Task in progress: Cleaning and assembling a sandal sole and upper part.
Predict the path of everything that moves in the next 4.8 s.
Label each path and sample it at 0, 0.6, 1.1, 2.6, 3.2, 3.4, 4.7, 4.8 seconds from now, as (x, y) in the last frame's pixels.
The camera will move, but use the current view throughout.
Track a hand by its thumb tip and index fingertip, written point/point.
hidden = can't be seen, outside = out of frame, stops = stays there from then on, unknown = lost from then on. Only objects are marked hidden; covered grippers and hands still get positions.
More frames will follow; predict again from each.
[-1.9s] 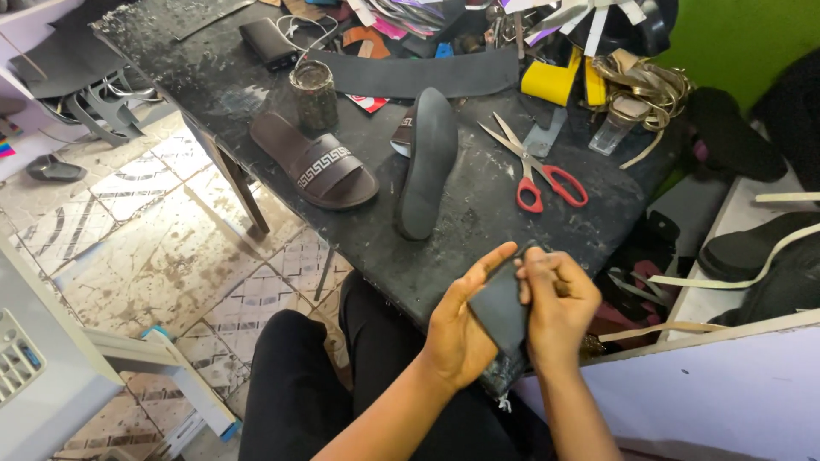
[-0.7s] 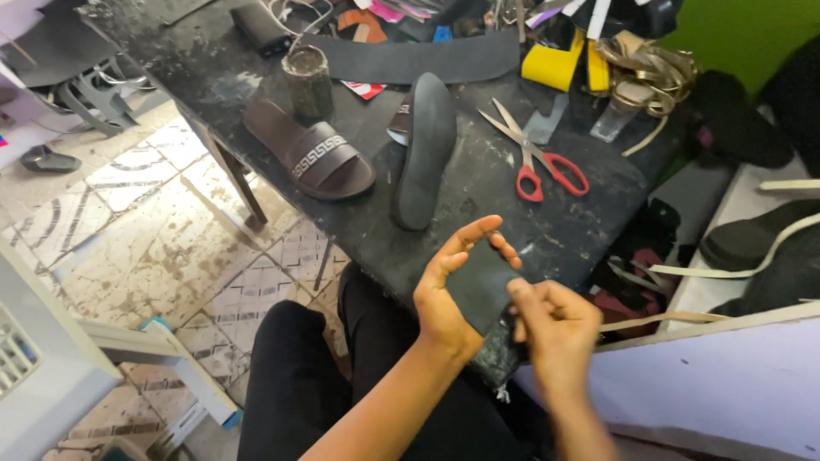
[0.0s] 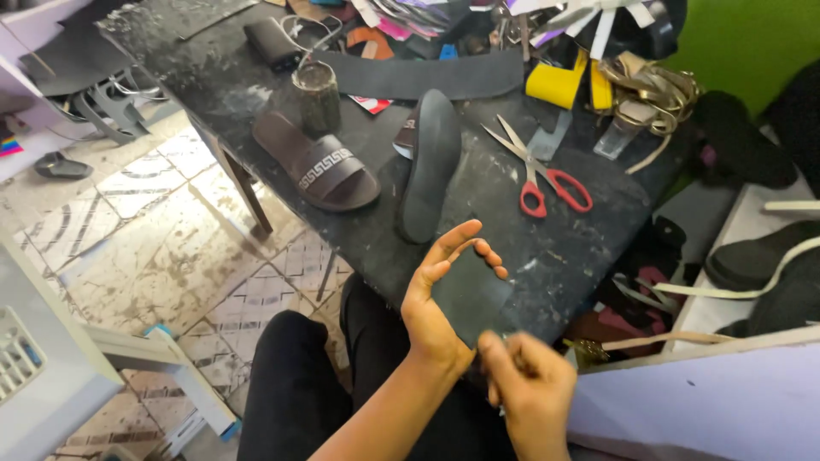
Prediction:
dark gray square rubber piece: (471, 293) (463, 291) (460, 291) (453, 296) (449, 288) (451, 295) (453, 294) (460, 298)
left hand: (443, 263)/(474, 223) (434, 260)/(466, 223) (431, 261)/(462, 221) (430, 275)/(450, 230) (419, 275)/(434, 226) (427, 278)/(444, 230) stops
right hand: (496, 331)/(498, 365) (471, 335)/(472, 357) (496, 308)/(493, 335) (477, 311)/(482, 337) (455, 329)/(472, 354) (481, 293)/(485, 319) (474, 320)/(480, 343) (498, 289)/(502, 321)

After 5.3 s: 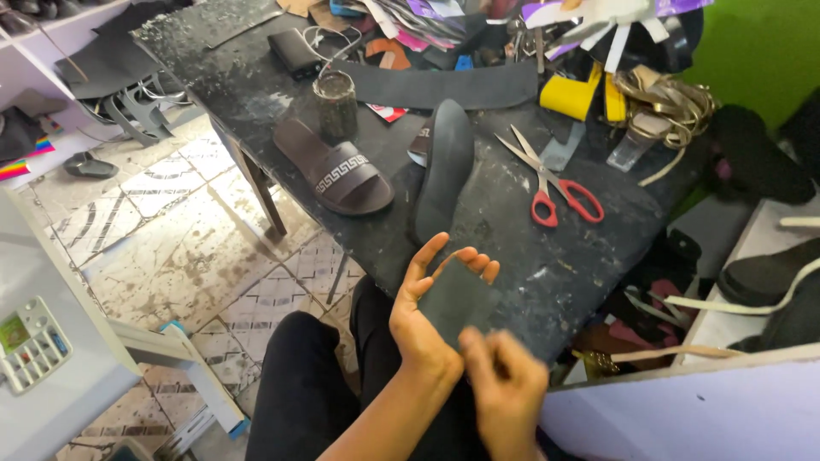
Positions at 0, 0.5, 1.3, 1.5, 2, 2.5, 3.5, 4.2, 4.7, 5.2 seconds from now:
left hand: (428, 279)/(444, 236) (434, 281)/(450, 241) (446, 281)/(464, 239) (438, 280)/(456, 237) (434, 286)/(447, 240) (436, 287)/(451, 242) (430, 285)/(443, 241) (438, 288)/(450, 245) stops
right hand: (481, 328)/(484, 352) (488, 321)/(493, 343) (492, 315)/(514, 353) (490, 313)/(502, 351) (467, 333)/(490, 366) (479, 310)/(498, 346) (483, 297)/(497, 332) (480, 305)/(496, 340) (465, 326)/(479, 349) (469, 307)/(486, 337)

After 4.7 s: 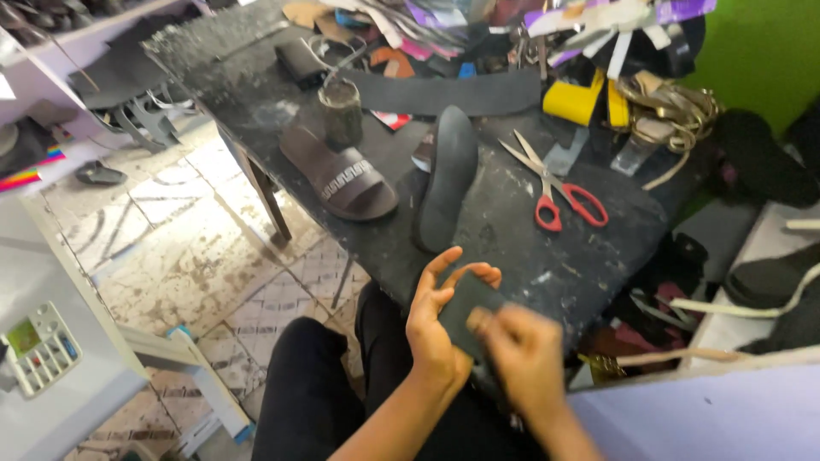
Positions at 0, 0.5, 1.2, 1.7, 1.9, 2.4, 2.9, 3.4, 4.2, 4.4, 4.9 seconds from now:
dark gray square rubber piece: (465, 309) (464, 299) (474, 299) (481, 312) (472, 313) (473, 295) (470, 315) (472, 321) (470, 323) (467, 310) (475, 296)
left hand: (447, 293)/(459, 251) (446, 288)/(458, 247) (454, 289)/(467, 247) (462, 289)/(477, 248) (460, 290)/(474, 249) (456, 291)/(470, 250) (457, 291)/(471, 250) (406, 275)/(474, 248) (425, 263)/(483, 240) (418, 256)/(476, 229) (421, 253)/(474, 226)
right hand: (470, 325)/(484, 348) (474, 307)/(491, 337) (466, 317)/(488, 342) (497, 290)/(510, 325) (477, 311)/(488, 337) (476, 294)/(492, 326) (487, 283)/(490, 310) (477, 294)/(482, 327) (462, 311)/(472, 339) (463, 310)/(479, 340) (467, 319)/(488, 352)

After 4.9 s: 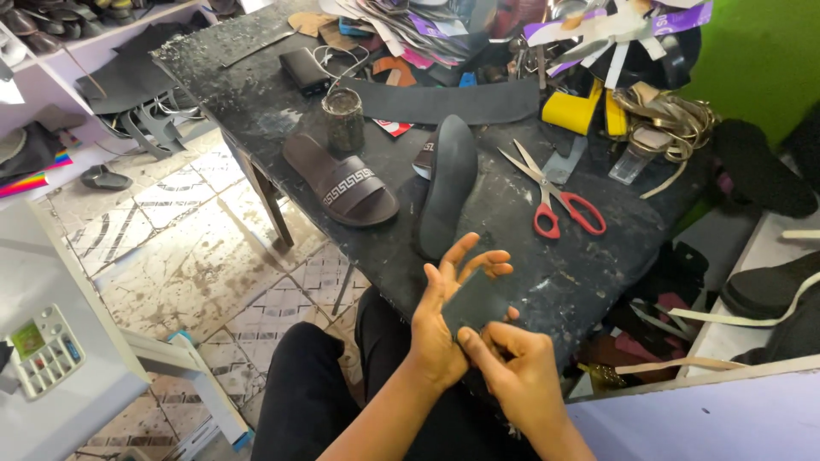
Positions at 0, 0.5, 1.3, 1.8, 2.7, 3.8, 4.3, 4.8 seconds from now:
dark gray square rubber piece: (475, 305) (469, 302) (475, 291) (458, 300) (453, 312) stops
left hand: (423, 261)/(475, 236) (418, 260)/(469, 235) (442, 259)/(467, 232) (411, 260)/(444, 239) (396, 268)/(457, 253) (391, 271)/(447, 259) (406, 274)/(452, 259) (402, 278)/(447, 263)
right hand: (467, 328)/(488, 362) (471, 329)/(485, 362) (487, 316)/(487, 347) (577, 315)/(571, 339) (483, 312)/(485, 339) (467, 330)/(475, 357) (479, 301)/(489, 327) (457, 329)/(474, 347)

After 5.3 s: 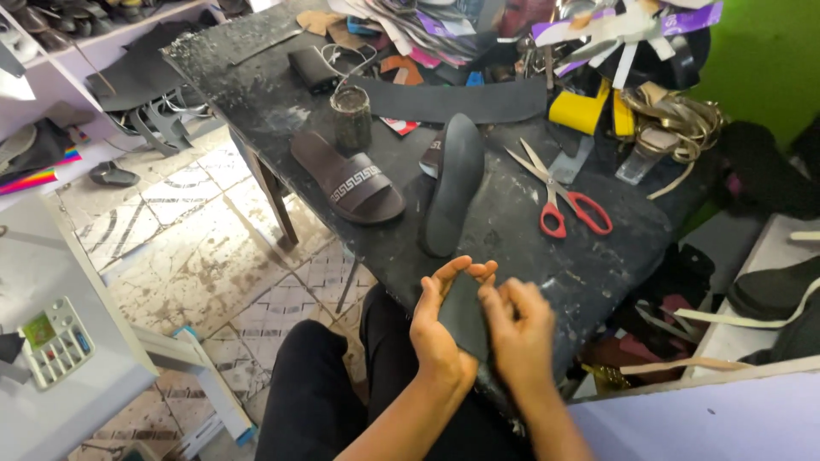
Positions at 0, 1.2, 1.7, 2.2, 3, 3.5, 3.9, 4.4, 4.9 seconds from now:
dark gray square rubber piece: (464, 314) (470, 319) (468, 309) (473, 319) (473, 300) (469, 303) (473, 294) (473, 301) (460, 309)
left hand: (422, 276)/(465, 261) (462, 291)/(484, 261) (461, 285)/(484, 255) (439, 275)/(494, 259) (436, 272)/(487, 252) (440, 272)/(480, 253) (438, 267)/(470, 244) (439, 266)/(465, 243) (435, 278)/(455, 253)
right hand: (480, 300)/(494, 316) (479, 299)/(487, 310) (474, 301)/(486, 320) (482, 281)/(491, 297) (462, 315)/(477, 328) (470, 309)/(484, 327) (468, 316)/(482, 335) (489, 309)/(499, 329) (476, 328)/(492, 346)

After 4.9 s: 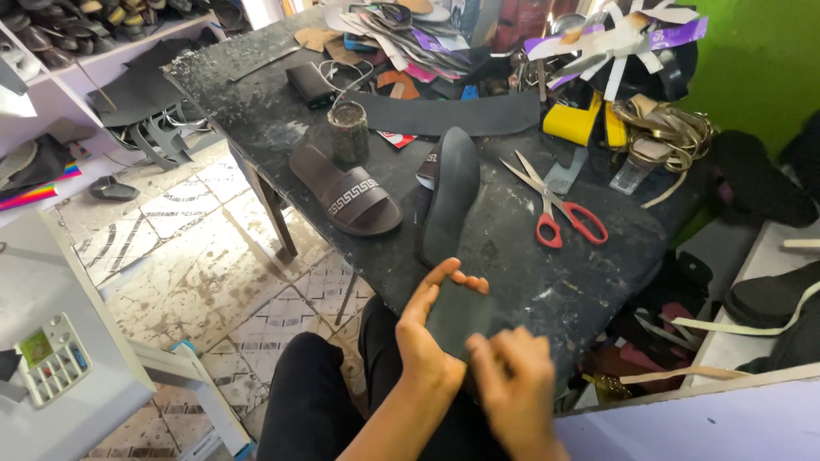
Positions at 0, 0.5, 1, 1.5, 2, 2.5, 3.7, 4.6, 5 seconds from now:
dark gray square rubber piece: (459, 318) (459, 323) (449, 320) (440, 306) (458, 308) (452, 327) (420, 383) (288, 418) (465, 299)
left hand: (433, 287)/(453, 262) (432, 286)/(457, 267) (411, 284)/(443, 265) (404, 275)/(448, 260) (404, 278)/(447, 265) (401, 280)/(450, 270) (281, 267)/(337, 217) (199, 291)/(264, 225) (325, 271)/(352, 234)
right hand: (474, 337)/(490, 355) (487, 314)/(502, 337) (536, 269)/(542, 296) (452, 369)/(455, 303) (465, 377)/(453, 318) (547, 336)/(551, 316) (469, 351)/(427, 312) (315, 363)/(291, 314) (498, 279)/(468, 266)

